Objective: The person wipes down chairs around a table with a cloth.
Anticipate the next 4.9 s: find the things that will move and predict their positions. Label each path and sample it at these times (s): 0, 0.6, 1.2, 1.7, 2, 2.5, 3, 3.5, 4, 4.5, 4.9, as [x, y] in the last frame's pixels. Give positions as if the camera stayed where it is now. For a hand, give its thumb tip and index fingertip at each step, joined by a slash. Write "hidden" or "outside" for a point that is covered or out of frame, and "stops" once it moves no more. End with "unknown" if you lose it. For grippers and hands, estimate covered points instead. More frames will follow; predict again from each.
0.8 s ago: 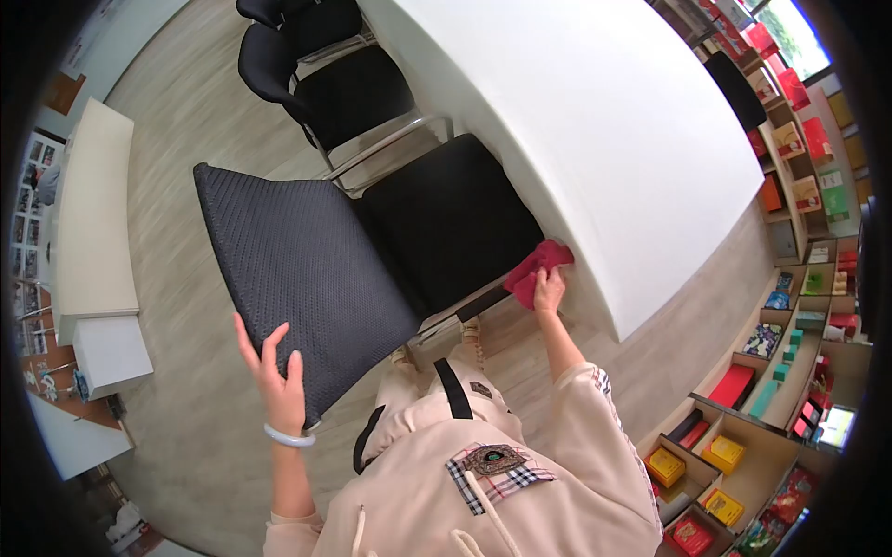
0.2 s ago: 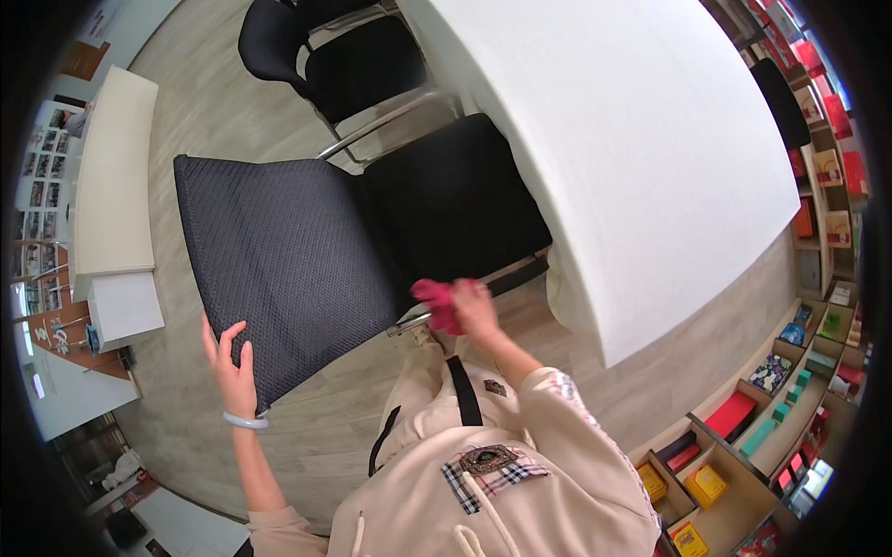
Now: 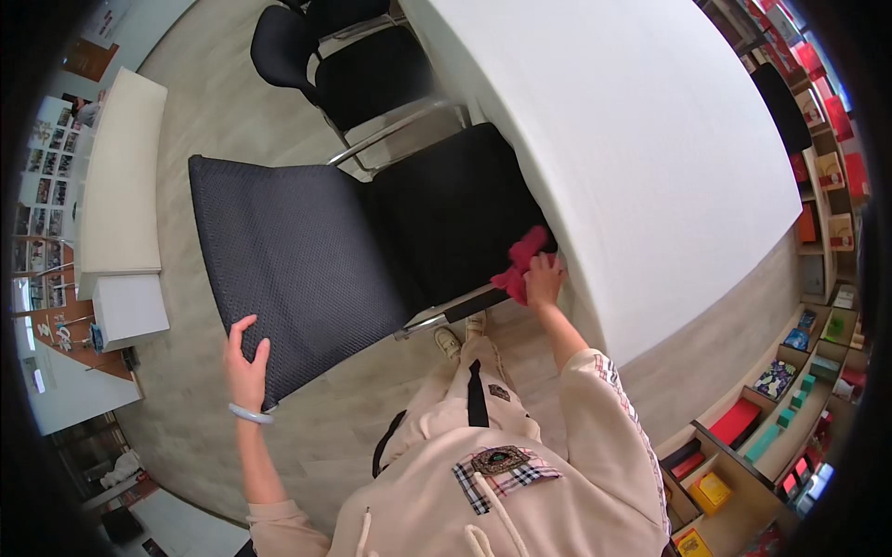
red cleaning cloth: [521, 265] [503, 293] [502, 214] [453, 177] [421, 177] [437, 180] [458, 177] [496, 240] [506, 262] [415, 227] [491, 143]
left hand: [263, 343]/[254, 321] [239, 327]/[220, 289] [232, 311]/[224, 281] [228, 335]/[221, 313] [227, 323]/[219, 301] [223, 320]/[217, 294] [223, 314]/[220, 290] [284, 310]/[277, 283] [470, 341]/[474, 325] stops
right hand: [527, 275]/[533, 260] [494, 296]/[519, 282] [512, 212]/[520, 201] [434, 203]/[432, 179] [431, 202]/[412, 185] [421, 204]/[418, 189] [471, 209]/[453, 201] [518, 247]/[500, 245] [527, 278]/[506, 271] [420, 243]/[408, 235] [489, 169]/[485, 151]

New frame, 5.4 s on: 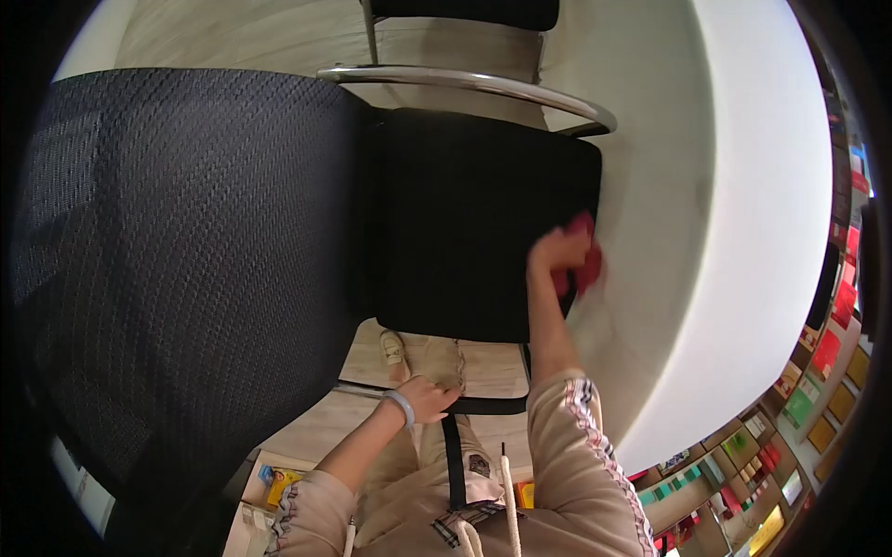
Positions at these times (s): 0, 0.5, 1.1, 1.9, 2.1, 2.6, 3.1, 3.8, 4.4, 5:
red cleaning cloth: [578, 255] [421, 315] [397, 220] [546, 301] [405, 282] [562, 330] [375, 353] [516, 362] [432, 463] [471, 512]
left hand: [448, 412]/[451, 393] [447, 414]/[452, 392] [447, 412]/[451, 389] [448, 407]/[447, 390] [446, 408]/[448, 387] [451, 396]/[448, 377] [350, 426]/[344, 415] [362, 443]/[357, 432] [426, 464]/[421, 448] [467, 509]/[475, 504]
right hand: [556, 233]/[577, 233] [436, 338]/[421, 337] [369, 258]/[368, 249] [513, 293]/[520, 287] [393, 312]/[385, 305] [569, 334]/[578, 317] [365, 380]/[360, 366] [498, 367]/[518, 358] [435, 486]/[448, 468] [470, 513]/[476, 503]

